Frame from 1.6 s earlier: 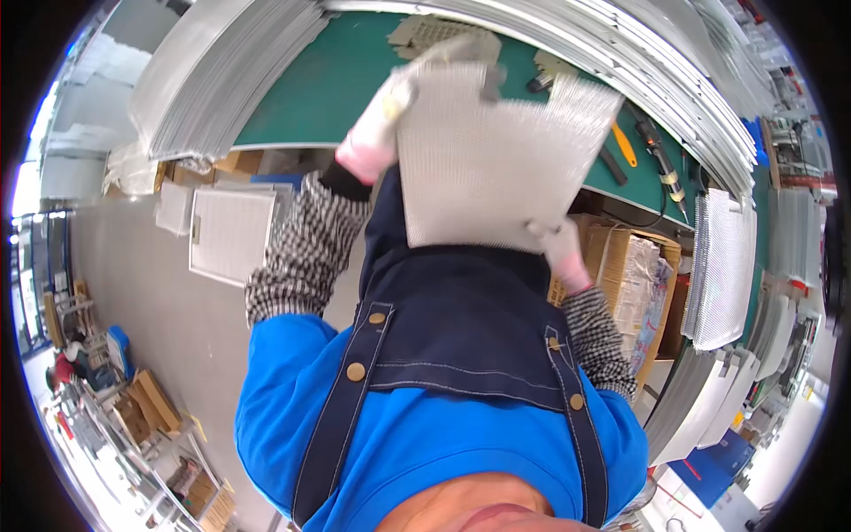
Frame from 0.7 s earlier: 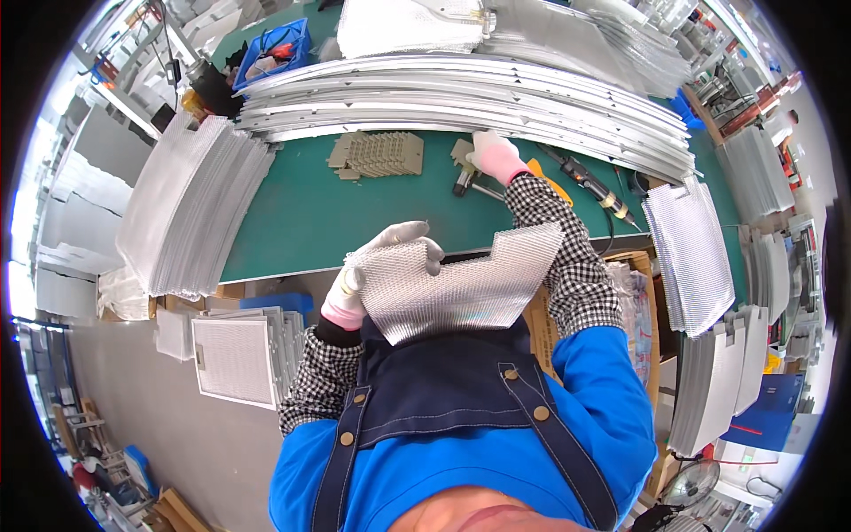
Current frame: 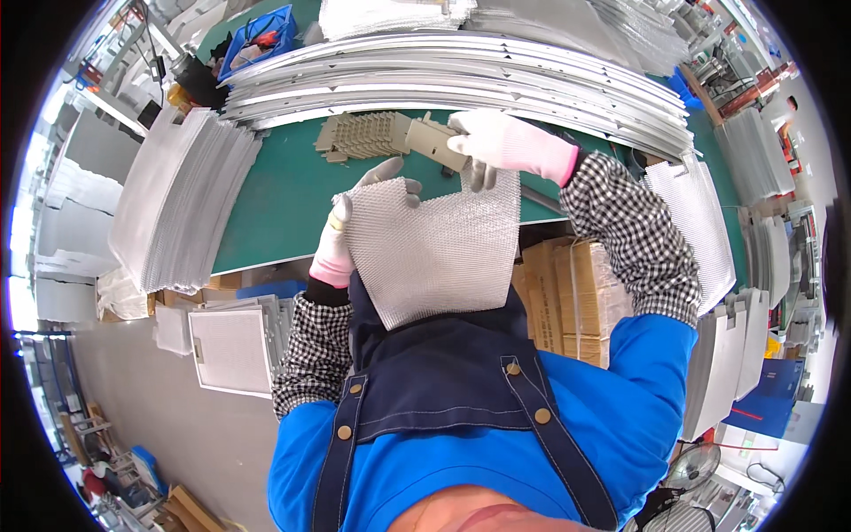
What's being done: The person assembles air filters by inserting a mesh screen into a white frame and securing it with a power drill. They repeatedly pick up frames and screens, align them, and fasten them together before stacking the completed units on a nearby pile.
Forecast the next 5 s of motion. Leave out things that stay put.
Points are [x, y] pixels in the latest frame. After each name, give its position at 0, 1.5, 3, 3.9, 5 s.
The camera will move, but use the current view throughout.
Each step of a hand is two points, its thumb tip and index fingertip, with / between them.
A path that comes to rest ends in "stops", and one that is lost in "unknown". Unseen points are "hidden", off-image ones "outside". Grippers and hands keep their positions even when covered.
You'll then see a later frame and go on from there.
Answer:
notched silver mesh screen: [436, 253] [439, 247] [434, 233] [440, 248] [415, 236]
beige plastic handle plate: [436, 142] [440, 175] [424, 172] [437, 185] [408, 176]
white aluminium frame strip: hidden hidden [526, 69] [384, 138] [386, 179]
left hand: [346, 197]/[397, 165] [399, 173]/[407, 156] [350, 172]/[354, 162] [363, 185]/[376, 180] [364, 201]/[353, 182]
right hand: [453, 145]/[450, 136] [479, 178]/[465, 163] [554, 85]/[552, 84] [544, 151]/[538, 134] [432, 177]/[420, 164]

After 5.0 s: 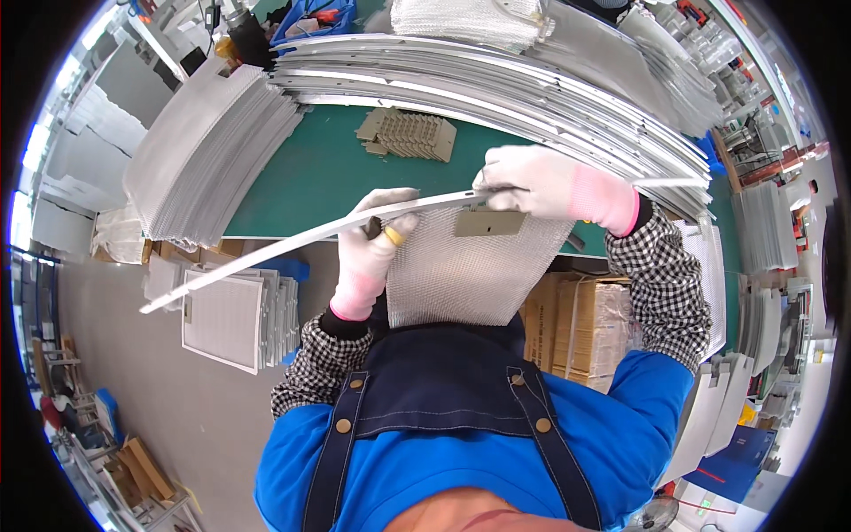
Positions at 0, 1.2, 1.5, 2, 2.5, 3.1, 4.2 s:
notched silver mesh screen: [465, 266] [453, 268] [438, 263] [430, 251] [474, 225] [535, 192] [550, 190]
beige plastic handle plate: [488, 222] [452, 218] [421, 219] [408, 199] [484, 141] [607, 119] [621, 109]
white aluminium frame strip: [445, 201] [453, 197] [425, 197] [415, 175] [485, 119] [619, 106] [634, 95]
left hand: [419, 220]/[409, 195] [383, 228]/[383, 195] [367, 220]/[354, 209] [364, 199]/[349, 194] [387, 128]/[386, 123] [423, 240]/[422, 227] [447, 201]/[446, 194]
right hand: [494, 207]/[482, 191] [538, 218]/[544, 200] [516, 211]/[516, 200] [498, 245]/[496, 238] [553, 227]/[547, 223] [614, 232]/[600, 217] [625, 233]/[615, 216]

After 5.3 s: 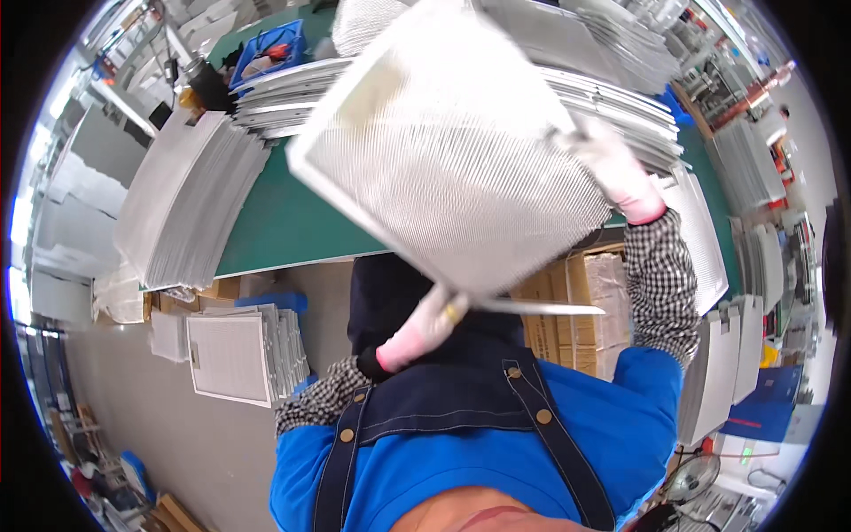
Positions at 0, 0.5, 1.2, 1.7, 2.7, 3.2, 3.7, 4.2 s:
notched silver mesh screen: [445, 153] [405, 298] [402, 293] [404, 301] [412, 293] [420, 293] [425, 292] [429, 297]
beige plastic handle plate: [368, 96] [309, 322] [305, 323] [304, 330] [314, 318] hidden hidden hidden
white aluminium frame strip: [351, 82] [294, 330] [294, 330] [294, 334] [301, 324] [290, 251] [319, 323] [295, 241]
left hand: [466, 301]/[463, 275] [373, 233]/[368, 217] [371, 245]/[364, 231] [407, 253]/[402, 239] [431, 239]/[427, 224] [458, 228]/[454, 212] [482, 237]/[470, 228] [481, 238]/[504, 193]
right hand: [555, 141]/[548, 127] [405, 229]/[402, 217] [476, 222]/[472, 209] [483, 235]/[481, 230] [501, 223]/[497, 212] [505, 222]/[509, 223] [514, 232]/[514, 234] [509, 239]/[505, 252]

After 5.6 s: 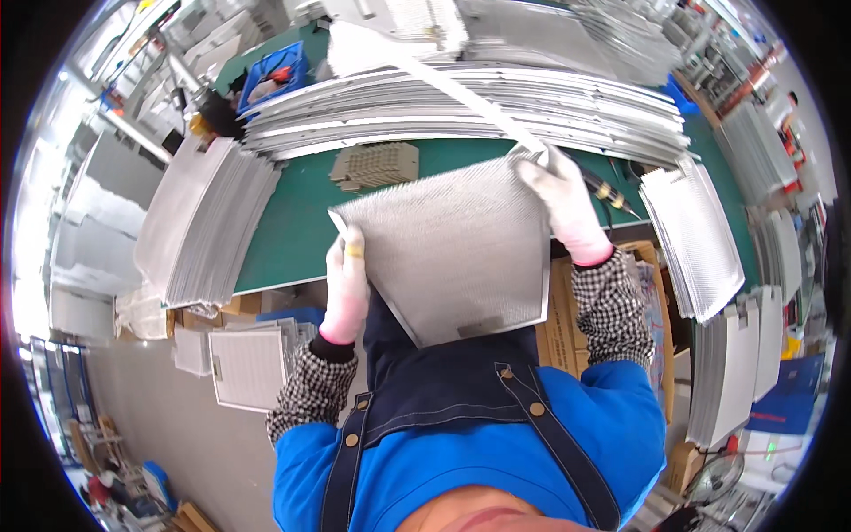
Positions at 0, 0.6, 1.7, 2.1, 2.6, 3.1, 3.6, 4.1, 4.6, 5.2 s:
notched silver mesh screen: [459, 253] [426, 263] [472, 262] [481, 273] [462, 263] [460, 268] [461, 272] [295, 183] [310, 183] [309, 184]
beige plastic handle plate: [480, 327] [461, 324] [460, 319] [457, 320] [458, 323] [463, 324] [465, 327] [253, 211] stops
white aluminium frame strip: [483, 336] [464, 332] [461, 325] [458, 325] [459, 329] [464, 330] [465, 332] [242, 215] stops
small black-handled mallet: [491, 197] [491, 197] [491, 197] [491, 197] [491, 197] [491, 197] [491, 197] [492, 195] [463, 141] [526, 19]
left hand: [347, 232]/[358, 231] [421, 202]/[408, 184] [456, 207]/[414, 155] [438, 251]/[441, 224] [397, 218]/[395, 203] [394, 218]/[388, 212] [387, 211]/[402, 208] [429, 147]/[420, 128] [429, 133]/[394, 117] [438, 133]/[408, 123]
right hand: [519, 167]/[512, 153] [440, 190]/[435, 175] [476, 209]/[468, 196] [503, 236]/[461, 219] [456, 213]/[431, 197] [428, 226]/[407, 192] [438, 237]/[427, 204] [484, 200]/[491, 186] [460, 144]/[447, 144] [504, 74]/[486, 47]

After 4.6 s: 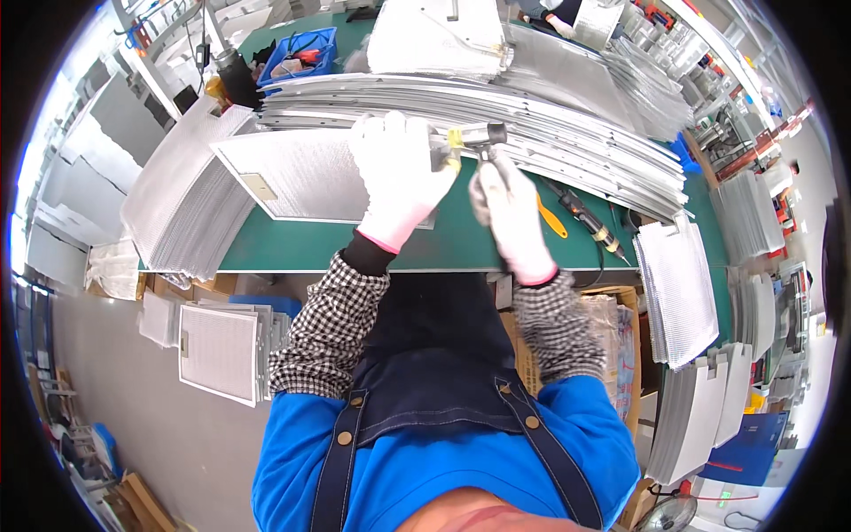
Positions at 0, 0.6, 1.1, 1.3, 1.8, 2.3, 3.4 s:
beige plastic handle plate: [259, 186] [254, 190] [257, 183] [256, 185] [264, 178] [275, 167] [276, 162]
white aluminium frame strip: [247, 188] [242, 192] [245, 185] [244, 186] [252, 179] [263, 166] [263, 163]
small black-handled mallet: [489, 166] [585, 70] [502, 139] [513, 132] [529, 208] stops
power drill with grey screw feeder: hidden hidden hidden hidden hidden [427, 27] [453, 36]
left hand: [454, 151]/[425, 128] [463, 153]/[437, 137] [460, 155]/[431, 139] [457, 154]/[430, 139] [463, 167]/[444, 159] [469, 158]/[444, 147] [478, 172]/[472, 156]
right hand: [484, 168]/[469, 165] [546, 114]/[536, 84] [498, 154]/[477, 127] [493, 151]/[483, 122] [525, 56]/[529, 38] outside outside

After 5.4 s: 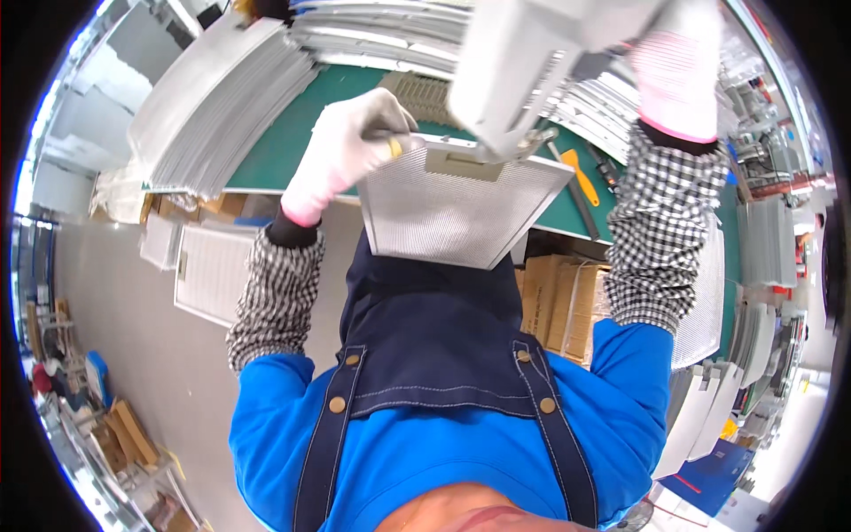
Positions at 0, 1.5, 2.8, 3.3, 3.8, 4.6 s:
notched silver mesh screen: [449, 213] [442, 201] [224, 270] [250, 251] stops
beige plastic handle plate: [464, 165] [451, 157] [173, 260] [202, 248] hidden hidden
white aluminium frame strip: [465, 146] [457, 142] [166, 258] [196, 246] stops
power drill with grey screw feeder: hidden [466, 20] hidden hidden outside outside
thin coarse mesh sheet: [705, 295] [705, 295] [680, 82] [703, 90] [702, 107] [658, 128]
fine silver mesh sheet: [193, 90] [193, 90] [193, 90] [193, 90] [209, 74] outside
left hand: [416, 143]/[408, 129] [400, 149]/[394, 127] [185, 322]/[190, 324] [186, 288]/[185, 298] [288, 26]/[280, 9] unknown

